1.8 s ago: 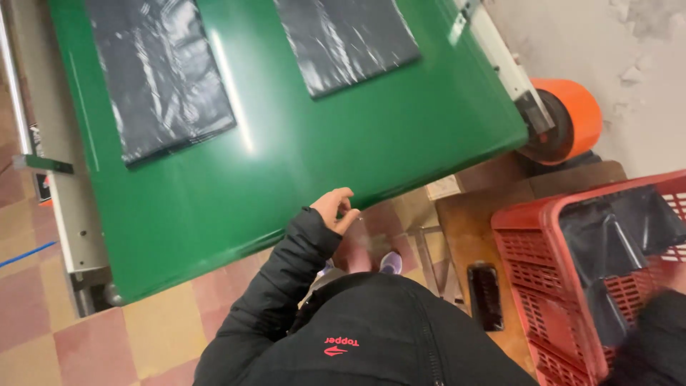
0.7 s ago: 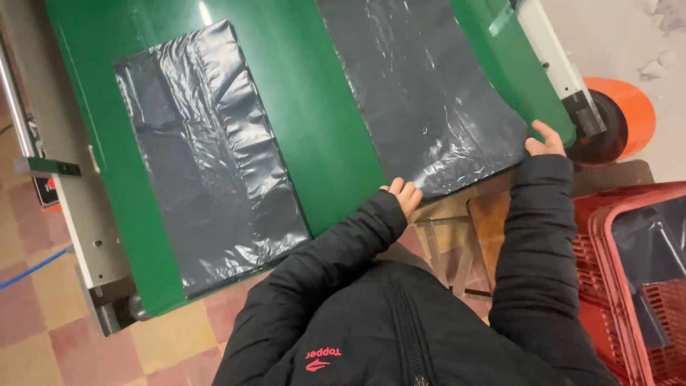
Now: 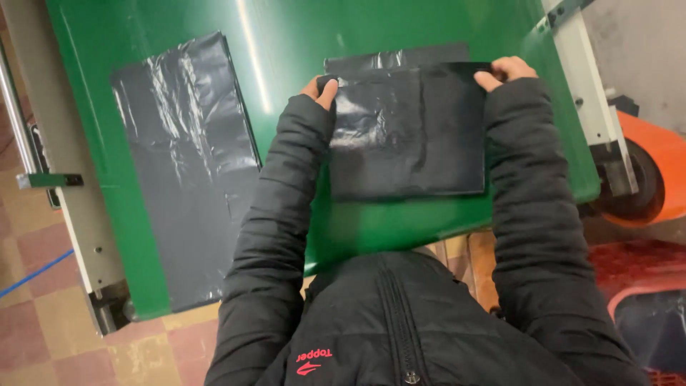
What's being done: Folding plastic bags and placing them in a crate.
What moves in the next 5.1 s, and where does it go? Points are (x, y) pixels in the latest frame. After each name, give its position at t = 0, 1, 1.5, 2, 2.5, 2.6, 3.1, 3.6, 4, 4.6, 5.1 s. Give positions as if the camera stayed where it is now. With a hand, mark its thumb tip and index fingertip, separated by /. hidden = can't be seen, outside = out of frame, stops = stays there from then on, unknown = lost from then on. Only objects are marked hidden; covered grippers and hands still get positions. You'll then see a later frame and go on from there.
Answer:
dark gray plastic bag: (407, 129) (396, 120) (399, 112) (427, 122) (427, 127) (419, 126) (334, 179) stops
dark gray plastic bag: (188, 172) (188, 172) (188, 172) (188, 172) (188, 172) (188, 172) (179, 164) (171, 185) (166, 188) (191, 164) (190, 167)
left hand: (335, 84)/(332, 80) (360, 118)/(353, 90) (332, 112)/(337, 103) (393, 174)/(390, 168) (395, 117)/(385, 114) (379, 131)/(365, 114) (260, 261)/(238, 233) (202, 279)/(196, 269) (119, 217)/(115, 216) (115, 124)/(112, 125) (139, 151)/(172, 144)
right hand: (479, 75)/(494, 69) (447, 80)/(445, 72) (452, 135)/(445, 128) (398, 173)/(391, 158) (447, 141)/(436, 129) (464, 146)/(469, 131) (280, 237)/(269, 200) (279, 244)/(266, 236) (253, 192)/(252, 183) (201, 114)/(191, 87) (191, 132)/(183, 126)

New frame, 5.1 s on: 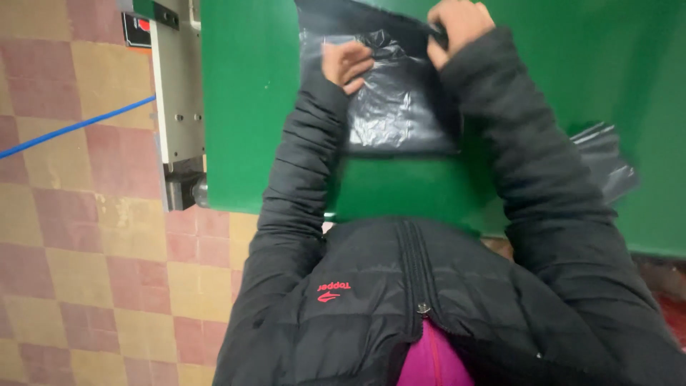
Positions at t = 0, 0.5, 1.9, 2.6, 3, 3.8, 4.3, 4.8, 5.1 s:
dark gray plastic bag: (388, 84) (380, 116) (486, 132) (622, 60) (636, 61) outside outside outside outside
dark gray plastic bag: hidden hidden hidden hidden hidden hidden hidden (654, 49) (600, 104)
left hand: (330, 44)/(358, 45) (299, 103)/(286, 82) (453, 121)/(447, 108) (573, 29)/(558, 19) (598, 33)/(573, 17) outside (613, 185)/(615, 174) (588, 192)/(602, 188) (531, 167)/(547, 145)
right hand: (440, 42)/(441, 31) (432, 151)/(428, 152) (477, 140)/(495, 124) (626, 67)/(673, 47) (618, 62)/(651, 44) outside (607, 280)/(612, 273) (597, 266)/(630, 248) (595, 272)/(621, 283)

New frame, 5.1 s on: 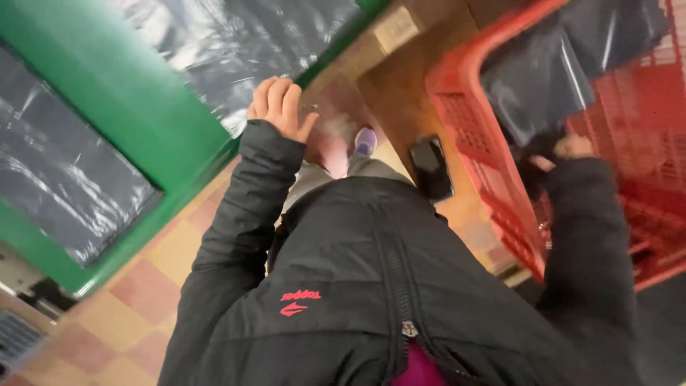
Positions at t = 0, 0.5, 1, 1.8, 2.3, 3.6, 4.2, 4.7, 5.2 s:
dark gray plastic bag: (241, 45) (235, 13) outside outside outside outside outside stops
dark gray plastic bag: (62, 166) (62, 166) (62, 166) (62, 166) (62, 166) (62, 166) (36, 115) (30, 113) (20, 91)
left hand: (312, 116)/(298, 91) (264, 93)/(262, 81) (182, 31)/(186, 25) outside outside outside (207, 128)/(161, 95) (181, 143)/(172, 130) (51, 112)/(45, 104)
right hand: (534, 162)/(568, 162) (360, 81)/(358, 35) outside outside unknown

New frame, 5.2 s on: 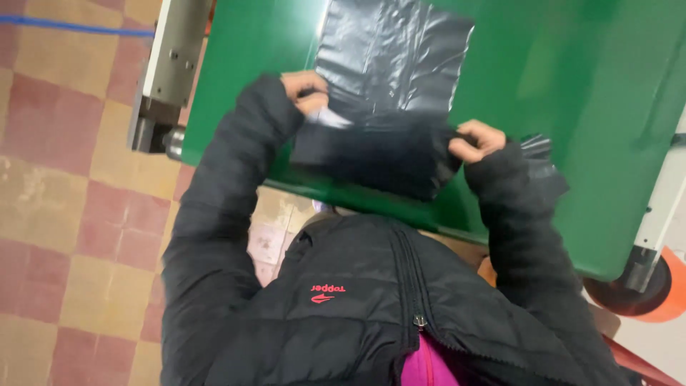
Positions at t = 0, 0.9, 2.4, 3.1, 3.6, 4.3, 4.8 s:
dark gray plastic bag: (386, 102) (365, 99) (377, 139) (411, 133) (453, 118) (467, 139) (515, 314)
left hand: (327, 101)/(324, 90) (370, 55)/(366, 50) (379, 157)/(375, 156) (432, 121)/(435, 113) (473, 89)/(466, 76) (522, 154)/(554, 154) (537, 234)/(562, 230)
right hand: (451, 143)/(455, 138) (423, 47)/(435, 33) (393, 179)/(388, 163) (446, 154)/(459, 146) (509, 116)/(527, 115) (537, 172)/(573, 148) (540, 332)/(547, 332)

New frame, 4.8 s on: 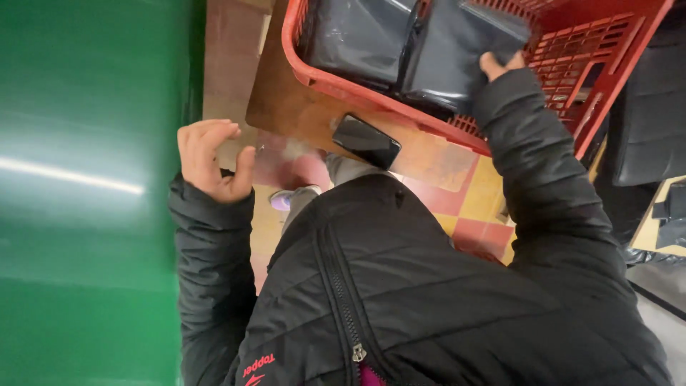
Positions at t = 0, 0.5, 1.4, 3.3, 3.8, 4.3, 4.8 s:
dark gray plastic bag: (463, 59) (473, 67) (497, 87) stops
dark gray plastic bag: hidden hidden (161, 80) (86, 76) (86, 84) (109, 88) (128, 68)
left hand: (246, 145)/(230, 130) (230, 185)/(215, 175) (223, 189)/(191, 168) (23, 115)/(34, 87) (74, 158)/(32, 152) (133, 171)/(129, 169) (92, 89)/(93, 97)
right hand: (492, 49)/(503, 31) (430, 40)/(435, 34) (284, 36)/(277, 33) unknown

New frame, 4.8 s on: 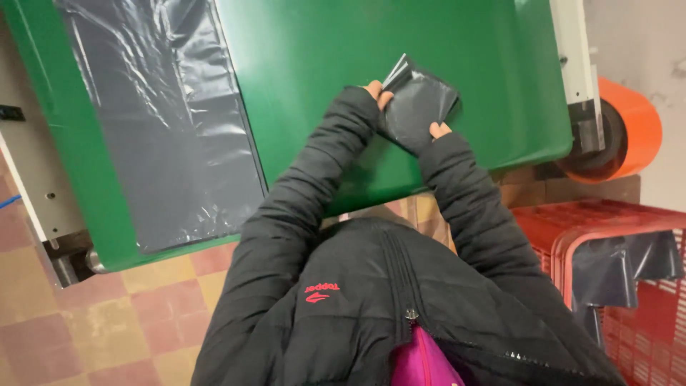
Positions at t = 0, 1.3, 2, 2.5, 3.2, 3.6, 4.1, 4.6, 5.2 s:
dark gray plastic bag: (418, 105) (388, 128) (388, 128) (388, 128) (388, 128) (388, 128) (388, 128) hidden hidden
dark gray plastic bag: (166, 118) (235, 101) (253, 91) (246, 95) (240, 124) (267, 142) (280, 134) (362, 116) (353, 103)
left hand: (391, 93)/(377, 92) (193, 238)/(192, 227) (109, 45)/(98, 39) (165, 76)/(165, 68) (159, 172)/(131, 146) (216, 181)/(224, 176) (223, 130)/(208, 124) (329, 94)/(322, 84) (353, 92)/(334, 72)
right hand: (432, 124)/(421, 118) (280, 213)/(273, 203) (223, 28)/(228, 9) (205, 28)/(200, 15) (228, 148)/(216, 139) (237, 196)/(220, 190) (281, 150)/(288, 148) (381, 112)/(403, 101) (385, 101)/(408, 83)

